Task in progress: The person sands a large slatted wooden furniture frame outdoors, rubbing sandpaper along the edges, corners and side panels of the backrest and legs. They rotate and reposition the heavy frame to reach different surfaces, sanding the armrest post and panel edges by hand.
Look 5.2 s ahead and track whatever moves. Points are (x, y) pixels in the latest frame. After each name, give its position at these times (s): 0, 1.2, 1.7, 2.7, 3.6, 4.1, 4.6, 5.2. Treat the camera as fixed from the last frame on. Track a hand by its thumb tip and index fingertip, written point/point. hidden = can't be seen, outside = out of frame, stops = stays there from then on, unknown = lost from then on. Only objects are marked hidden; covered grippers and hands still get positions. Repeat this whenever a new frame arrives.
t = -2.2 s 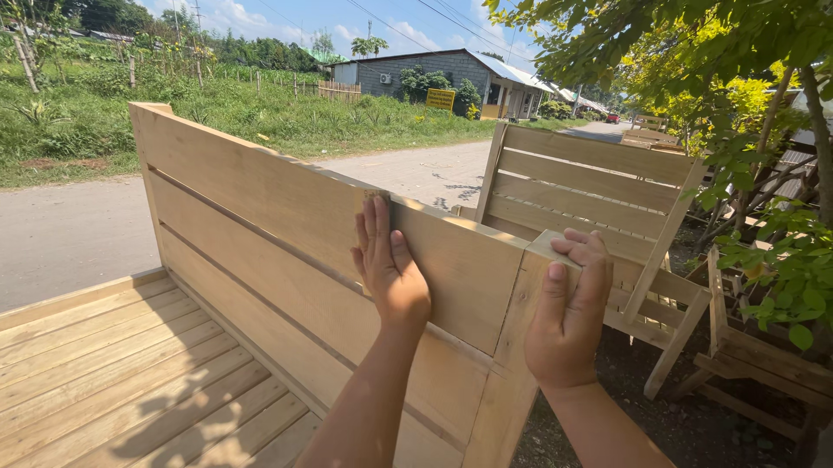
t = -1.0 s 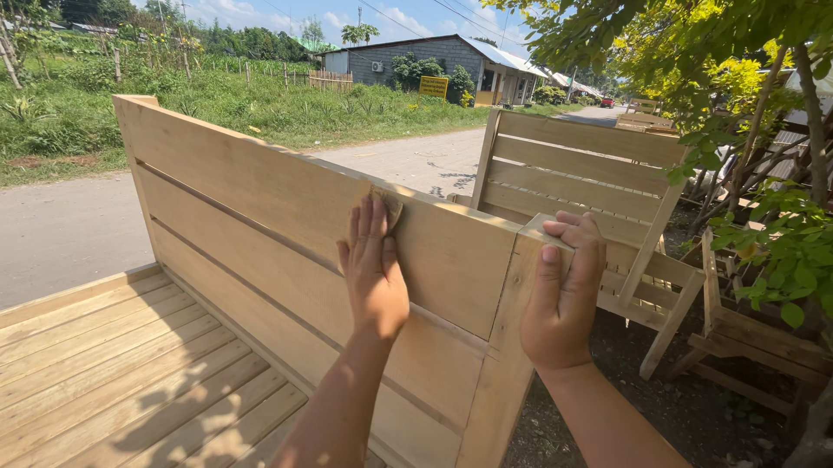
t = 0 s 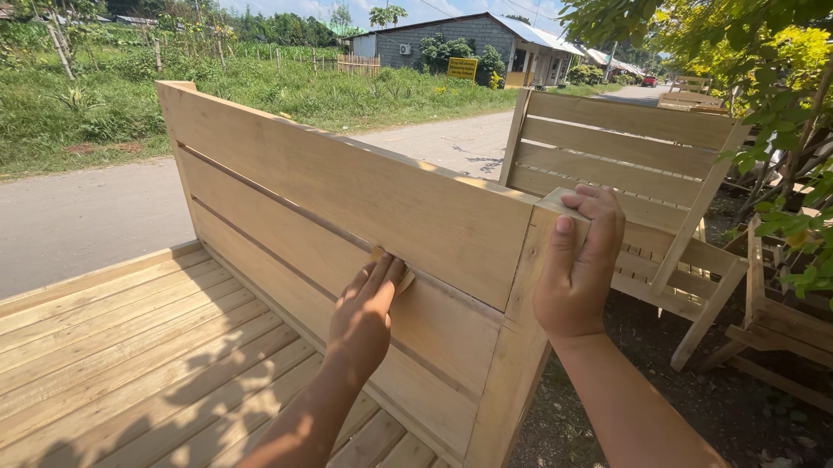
sandpaper sheet, black with tan backing: (393, 269) (427, 324) (455, 335) (364, 254) (443, 301) (478, 330) (470, 339) (452, 314)
left hand: (379, 308)/(398, 261) (396, 342)/(444, 281) (451, 354)/(482, 303) (391, 272)/(399, 250) (450, 325)/(468, 296) (466, 334)/(496, 310) (471, 350)/(506, 317) (434, 318)/(467, 295)

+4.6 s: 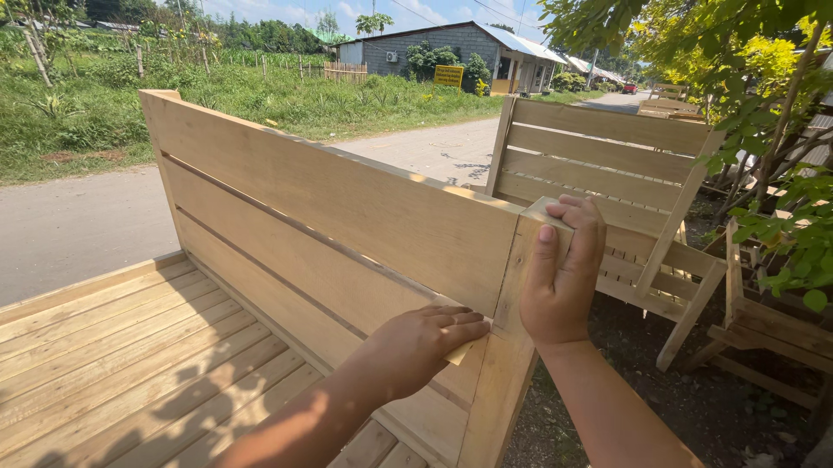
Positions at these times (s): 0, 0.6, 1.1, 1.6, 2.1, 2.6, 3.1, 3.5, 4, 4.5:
sandpaper sheet, black with tan backing: (461, 347) (443, 323) (442, 321) (396, 294) (403, 293) (472, 324) (461, 333) (464, 320) (433, 310) (468, 343)
left hand: (462, 358)/(496, 324) (425, 326)/(458, 303) (433, 336)/(463, 304) (392, 303)/(416, 273) (412, 307)/(426, 292) (482, 353)/(485, 317) (477, 358)/(485, 317) (482, 363)/(484, 319) (438, 344)/(466, 296) (477, 353)/(498, 321)

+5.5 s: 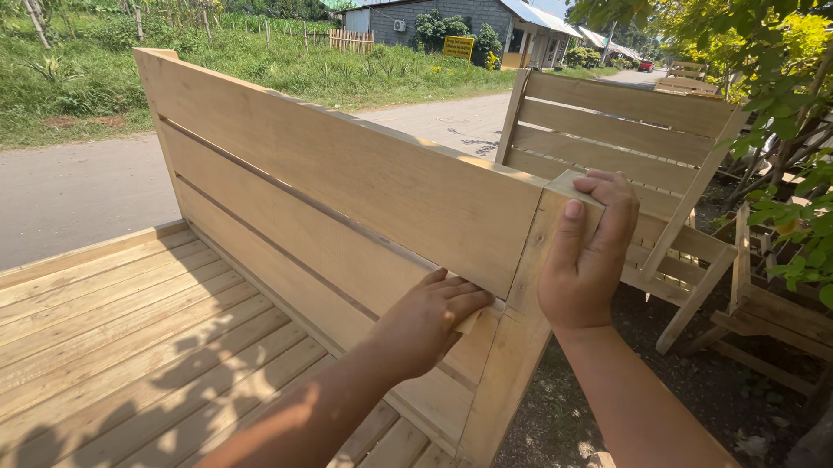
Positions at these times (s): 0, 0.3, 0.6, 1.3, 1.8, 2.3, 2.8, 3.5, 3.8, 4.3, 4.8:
sandpaper sheet, black with tan backing: (467, 320) (428, 282) (409, 270) (457, 298) (468, 335) (419, 295) (417, 286) (449, 309) (458, 321) (456, 317) (419, 313)
left hand: (455, 323)/(488, 284) (427, 294)/(443, 276) (430, 279)/(435, 273) (464, 339)/(487, 292) (498, 356)/(482, 320) (443, 326)/(428, 294) (475, 328)/(446, 296) (479, 347)/(465, 314) (489, 348)/(478, 313) (495, 372)/(479, 337) (457, 348)/(432, 315)
right hand: (573, 201)/(579, 187) (571, 199)/(577, 185) (548, 199)/(574, 184) (531, 248)/(602, 218) (526, 258)/(594, 227) (518, 271)/(586, 236) (514, 271)/(581, 235) (513, 269)/(578, 232) (511, 268)/(577, 233) (498, 276)/(577, 240) (499, 285)/(578, 249)

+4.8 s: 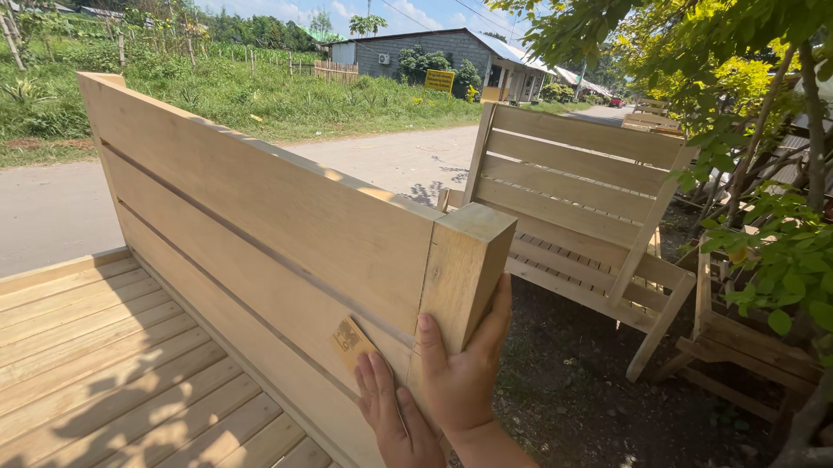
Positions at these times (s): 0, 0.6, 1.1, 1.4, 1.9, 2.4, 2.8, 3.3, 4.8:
sandpaper sheet, black with tan backing: (354, 346) (372, 347) (364, 323) (302, 314) (325, 346) (373, 407) (383, 421) (360, 405) (329, 381)
left hand: (393, 383)/(369, 348) (419, 381)/(393, 339) (400, 351)/(379, 310) (331, 328)/(314, 305) (353, 366)/(340, 346) (338, 377)/(349, 364) (346, 383)/(356, 387) (350, 385)/(360, 392) (329, 355)/(337, 351)
right hand: (426, 317)/(505, 279) (435, 319)/(511, 282) (443, 315)/(519, 277) (444, 313)/(521, 275) (442, 313)/(519, 276) (436, 315)/(515, 277) (432, 317)/(513, 279) (432, 316)/(511, 279) (404, 406)/(499, 351)

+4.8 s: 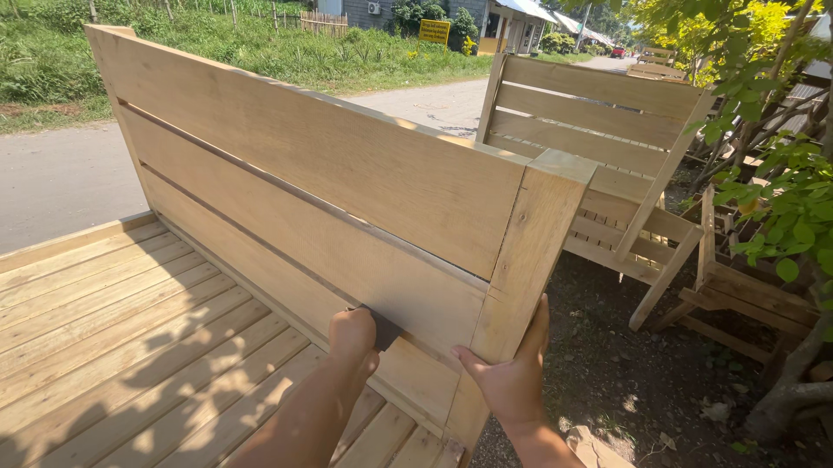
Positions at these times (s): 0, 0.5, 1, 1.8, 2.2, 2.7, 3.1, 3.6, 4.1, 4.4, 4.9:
sandpaper sheet, black with tan backing: (380, 329) (376, 329) (368, 321) (382, 316) (392, 318) (346, 279) (351, 283) (360, 285) (389, 350) (382, 392) (358, 423)
left hand: (379, 305)/(384, 302) (375, 314)/(379, 313) (365, 311)/(374, 304) (418, 328)/(389, 315) (423, 340)/(396, 316) (373, 304)/(361, 285) (380, 298)/(355, 278) (385, 303)/(365, 282) (374, 353)/(391, 333) (341, 388)/(361, 381) (351, 427)/(367, 404)
right hand: (456, 348)/(547, 295) (455, 355)/(544, 298) (452, 355)/(543, 293) (475, 338)/(516, 302) (476, 341)/(516, 304) (483, 336)/(528, 309) (487, 337)/(525, 309) (489, 340)/(531, 312) (466, 372)/(514, 367) (410, 363)/(394, 366) (372, 401)/(385, 388)

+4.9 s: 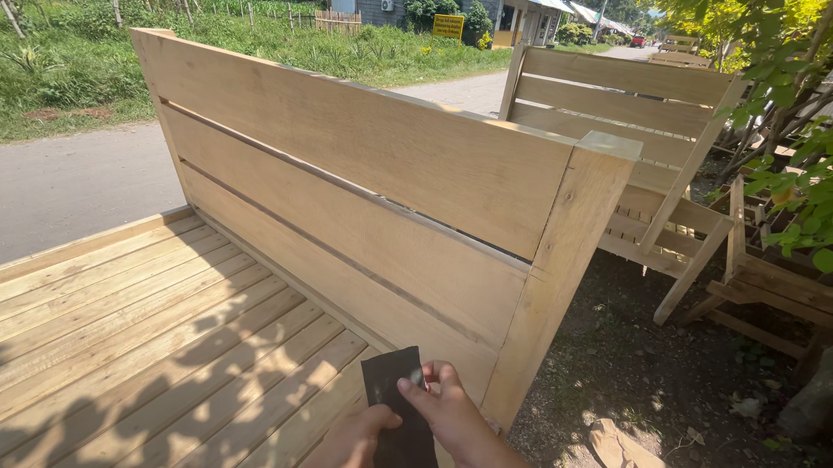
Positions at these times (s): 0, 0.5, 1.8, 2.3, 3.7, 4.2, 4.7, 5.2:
sandpaper sheet, black with tan backing: (397, 403) (398, 288) (421, 317) (401, 304) (372, 319) (374, 310) (399, 337) (412, 340)
left hand: (391, 406)/(403, 386) (406, 279)/(379, 261) (433, 316)/(410, 300) (415, 303)/(395, 289) (406, 334)/(425, 310) (407, 332)/(430, 308) (427, 347)/(445, 320) (437, 361)/(451, 325)
right hand: (410, 382)/(422, 371) (538, 321)/(601, 293) (501, 304)/(560, 271) (499, 304)/(560, 273) (513, 307)/(572, 277) (514, 309)/(572, 279) stops

